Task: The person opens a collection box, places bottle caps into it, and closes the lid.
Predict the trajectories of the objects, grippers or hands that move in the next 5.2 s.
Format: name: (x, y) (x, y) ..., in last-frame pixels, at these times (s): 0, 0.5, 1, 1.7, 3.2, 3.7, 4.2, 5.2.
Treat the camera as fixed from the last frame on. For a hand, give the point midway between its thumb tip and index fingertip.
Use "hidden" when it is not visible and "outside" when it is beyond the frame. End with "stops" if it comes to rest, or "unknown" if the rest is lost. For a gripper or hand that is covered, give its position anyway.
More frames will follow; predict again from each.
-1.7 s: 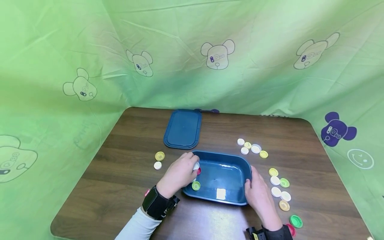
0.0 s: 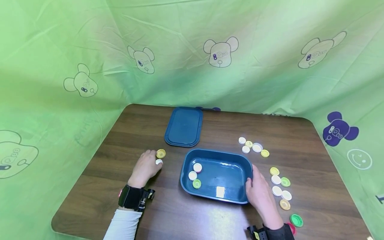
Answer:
white bottle cap: (159, 162) (160, 162) (159, 160) (193, 166) (193, 175) stops
large yellow bottle cap: (161, 153) (161, 153) (161, 153) (161, 153) (161, 153) (162, 154) (162, 154) (182, 159)
left hand: (156, 162) (157, 163) (157, 163) (194, 170) (186, 163) (163, 156) (162, 155) (183, 162)

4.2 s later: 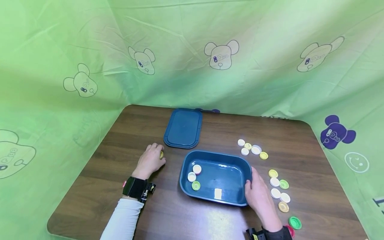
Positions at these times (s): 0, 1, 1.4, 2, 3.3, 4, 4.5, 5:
large yellow bottle cap: (161, 155) (182, 160) (197, 175) (202, 184) (206, 188) stops
left hand: (162, 156) (183, 163) (199, 178) (204, 189) (187, 162) stops

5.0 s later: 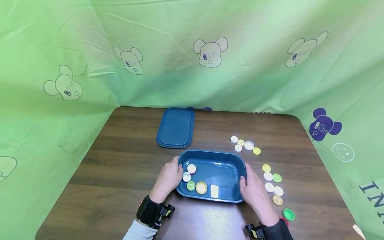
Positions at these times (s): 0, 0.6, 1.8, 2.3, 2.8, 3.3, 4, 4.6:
small yellow bottle cap: (257, 151) (257, 151) (256, 151) (256, 151) (257, 149) (235, 166) (213, 183) (212, 186)
right hand: (246, 172) (253, 166) (261, 154) (260, 153) (260, 152) (236, 170) (213, 187) (214, 185)

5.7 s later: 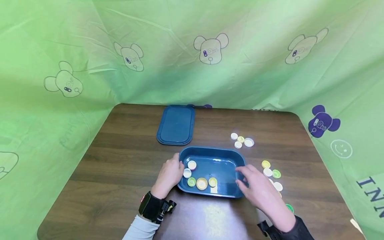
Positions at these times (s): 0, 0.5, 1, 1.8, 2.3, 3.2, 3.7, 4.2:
red bottle cap: (281, 218) (281, 218) (281, 218) (281, 216) (282, 216) (264, 194) (226, 182) (223, 181)
right hand: (238, 179) (272, 189) (278, 207) (278, 217) (279, 218) (261, 196) (224, 183) (219, 186)

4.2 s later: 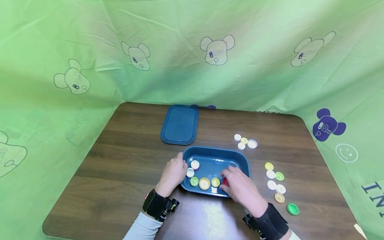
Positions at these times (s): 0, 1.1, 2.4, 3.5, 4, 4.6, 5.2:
dark green bottle cap: (293, 209) hidden (290, 205) (240, 184) (237, 184) (236, 187) (236, 187)
right hand: (222, 186) (263, 185) (290, 207) (238, 188) (236, 189) (237, 186) (274, 185)

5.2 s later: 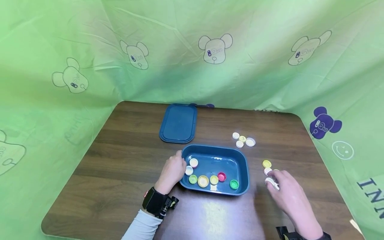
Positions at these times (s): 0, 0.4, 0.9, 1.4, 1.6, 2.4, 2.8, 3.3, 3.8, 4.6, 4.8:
pale orange bottle cap: (277, 195) (277, 195) (277, 195) (277, 195) (277, 195) (243, 173) (237, 171) (235, 171) (230, 180) stops
right hand: (271, 182) (279, 189) (280, 194) (278, 195) (277, 195) (242, 177) (235, 175) (234, 174) (235, 175) (267, 178) (274, 182)

